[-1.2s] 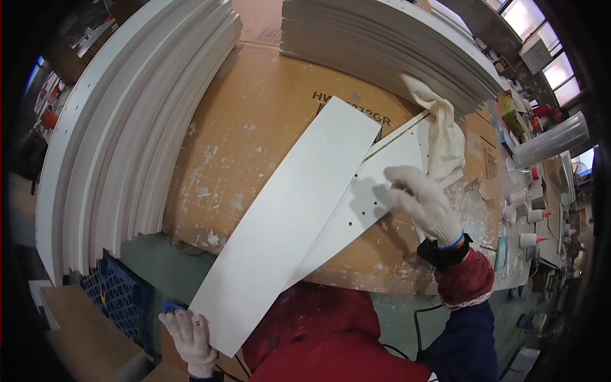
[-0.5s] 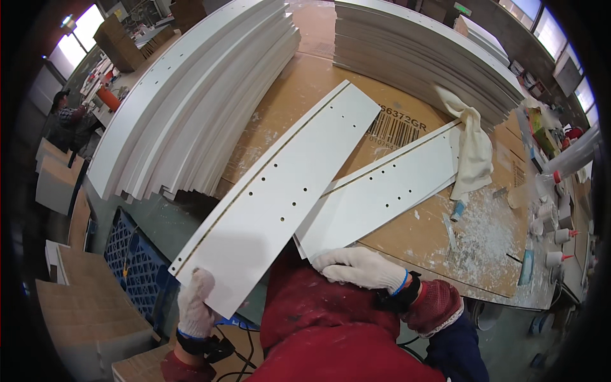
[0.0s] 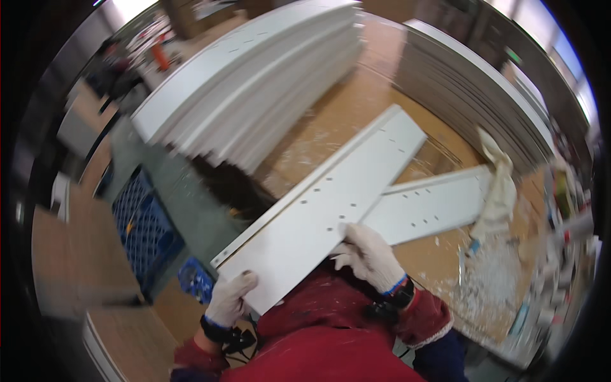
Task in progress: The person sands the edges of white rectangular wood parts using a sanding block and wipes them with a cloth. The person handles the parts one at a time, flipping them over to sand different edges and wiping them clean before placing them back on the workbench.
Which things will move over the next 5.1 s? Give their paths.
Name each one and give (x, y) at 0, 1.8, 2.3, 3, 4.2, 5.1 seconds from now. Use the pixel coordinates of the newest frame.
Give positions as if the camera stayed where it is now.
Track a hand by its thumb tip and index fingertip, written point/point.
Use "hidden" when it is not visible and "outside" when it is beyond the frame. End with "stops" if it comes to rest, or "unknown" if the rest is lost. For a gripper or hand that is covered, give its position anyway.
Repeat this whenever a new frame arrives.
white grooved wood panel: (323, 202) (347, 235) (336, 237) (332, 248) (347, 225) (228, 54)
left hand: (254, 276)/(260, 253) (223, 292)/(223, 293) (201, 290)/(204, 291) (201, 297)/(204, 300) (246, 295)/(246, 284) (112, 130)/(144, 133)
right hand: (348, 226)/(335, 230) (436, 276)/(429, 278) (484, 254)/(481, 263) (469, 264)/(477, 254) (396, 241)/(386, 243) (265, 20)/(265, 38)

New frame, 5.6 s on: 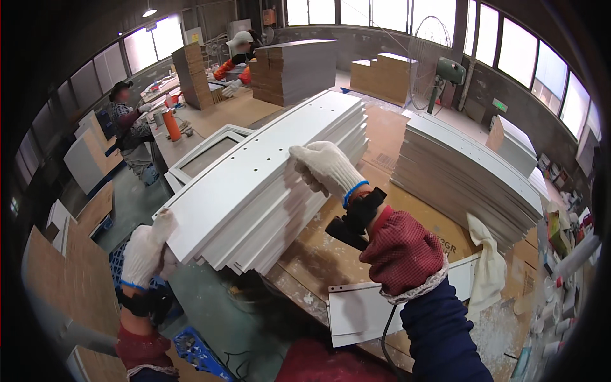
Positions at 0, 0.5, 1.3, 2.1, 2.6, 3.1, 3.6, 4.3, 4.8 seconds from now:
white grooved wood panel: (260, 160) (334, 143) stops
white grooved wood panel: (377, 310) (377, 310) (430, 293) (408, 308) (411, 306) (402, 303) (399, 307) (379, 315) (384, 314)
cream wiping cloth: (488, 267) (488, 267) (502, 253) (495, 243) (425, 306) (483, 263) (485, 260) (495, 212) (458, 229)
left hand: (165, 209)/(171, 248) (318, 330)/(315, 338) (325, 318)/(319, 314) (270, 342)/(271, 337) (270, 335)/(281, 331) (282, 339)/(284, 342) (280, 342)/(281, 341) (236, 340)/(237, 335) (240, 335)/(245, 336)
right hand: (298, 154)/(306, 173) (443, 284)/(442, 280) (490, 270)/(492, 269) (503, 256)/(507, 243) (395, 323)/(391, 318) (470, 261)/(472, 258) (478, 252)/(481, 237) (495, 233)/(504, 211) (453, 347)/(462, 339)

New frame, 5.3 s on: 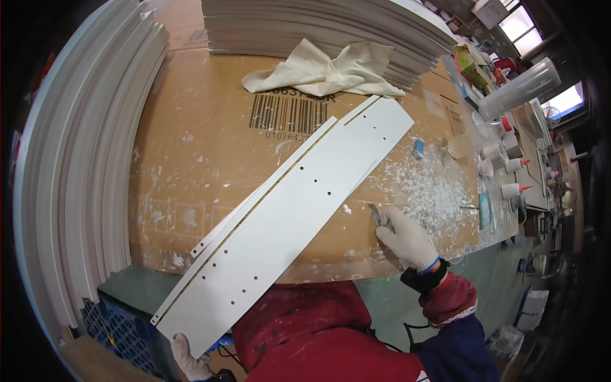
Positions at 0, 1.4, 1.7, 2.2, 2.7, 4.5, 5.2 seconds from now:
white grooved wood panel: (277, 224) (276, 226) (274, 229) (275, 230) (283, 222) (251, 257) (249, 257)
thin metal scraper blade: (376, 215) (363, 113) (323, 143) (317, 142) (264, 186) hidden (256, 176)
left hand: (176, 335)/(180, 326) (174, 334)/(177, 326) (172, 335)/(173, 328) (175, 333)/(180, 331) (222, 316)/(232, 313) (247, 321)/(249, 315) (243, 322)/(245, 310)
right hand: (384, 223)/(386, 223) (363, 125)/(365, 124) (331, 157)/(330, 152) (333, 158)/(328, 149) (289, 195)/(278, 180) (209, 293)/(200, 287) (284, 172)/(287, 161)

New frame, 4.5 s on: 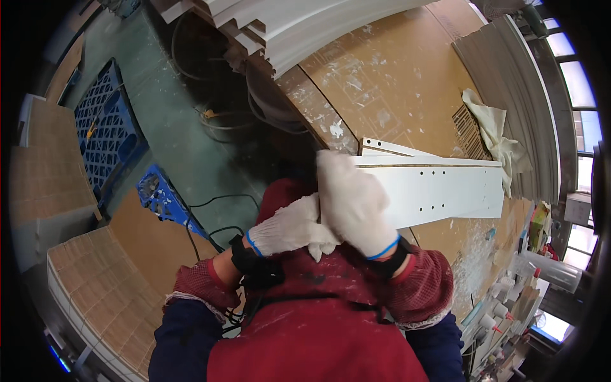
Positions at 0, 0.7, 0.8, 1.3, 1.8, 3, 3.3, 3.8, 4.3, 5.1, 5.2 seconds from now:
white grooved wood panel: (411, 191) (414, 190) (414, 191) (418, 191) (416, 190) (415, 188) (416, 187) (403, 188) (427, 180) (385, 177) (380, 177)
thin metal scraper blade: hidden (458, 152) (480, 168) (412, 168) (282, 172) (476, 194) (383, 191) (430, 174) (352, 166) (405, 168) (423, 164)
left hand: (339, 235)/(335, 231) (341, 234)/(339, 225) (342, 233)/(338, 225) (336, 234)/(332, 233) (336, 234)/(333, 233) (321, 185)/(321, 202) (318, 183)/(320, 197) (276, 160)/(304, 175) (320, 185)/(328, 194) (249, 176)/(248, 175) (242, 176)/(242, 175)
right hand: (327, 181)/(324, 168) (451, 165)/(454, 160) (472, 173)/(475, 171) (333, 179)/(331, 165) (312, 196)/(305, 179) (470, 200)/(471, 198) (388, 211)/(388, 202) (413, 198)/(416, 194) (366, 192)/(368, 185) (424, 192)/(423, 179) (434, 187)/(434, 173)

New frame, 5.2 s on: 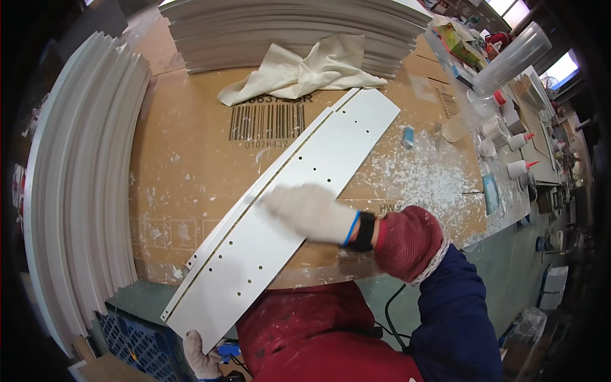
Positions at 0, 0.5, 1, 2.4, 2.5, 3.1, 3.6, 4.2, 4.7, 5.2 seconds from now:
thin metal scraper blade: (258, 201) (240, 201) hidden (374, 199) stops
clear plastic bottle with red cap: (485, 104) (485, 104) (485, 104) (485, 104) (485, 104) (485, 104) (455, 103) (340, 165) (492, 126) (499, 137)
left hand: (187, 331)/(192, 325) (184, 335)/(190, 332) (193, 333)/(196, 327) (193, 327)/(199, 318) (194, 328)/(200, 319) (194, 335)/(195, 327) (188, 330)/(196, 326) (192, 329)/(199, 322) (200, 337)/(193, 326) (195, 331)/(201, 322)
right hand: (286, 203)/(274, 192) (268, 203)/(262, 196) (348, 103)/(352, 101) (389, 188)/(393, 183) (390, 184)/(394, 179) (459, 133)/(473, 132) (441, 106)/(455, 89) (375, 146)/(357, 123) (474, 129)/(488, 120) (440, 144)/(462, 124)

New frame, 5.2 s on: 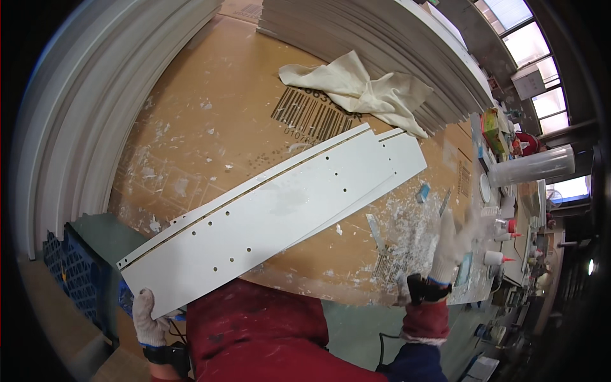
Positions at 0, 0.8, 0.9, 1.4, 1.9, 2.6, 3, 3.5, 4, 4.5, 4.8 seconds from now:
white grooved wood panel: (267, 215) (256, 230) (260, 225) (258, 225) (247, 231) (234, 235) (241, 228) (214, 249) (227, 239) (221, 246) (230, 235)
cream wiping cloth: (361, 91) (282, 135) (246, 215) (356, 143) (362, 142) (338, 146) (146, 260) (180, 234) (219, 229) (335, 164) (194, 278)
left hand: (145, 291)/(153, 283) (153, 294)/(163, 287) (153, 292)/(163, 285) (154, 288)/(166, 279) (160, 289)/(170, 281) (188, 294)/(177, 273) (200, 292)/(186, 270) (174, 289)/(181, 256) (189, 292)/(188, 265) (147, 272)/(175, 252) (170, 288)/(162, 265)
right hand: (448, 211)/(473, 202) (303, 160)/(293, 131) (251, 244)/(220, 218) (341, 154)/(340, 141) (341, 148)/(342, 138) (330, 159)/(333, 145) (150, 281)/(144, 269) (194, 240)/(171, 215) (228, 236)/(205, 212) (327, 188)/(333, 171) (198, 305)/(185, 292)

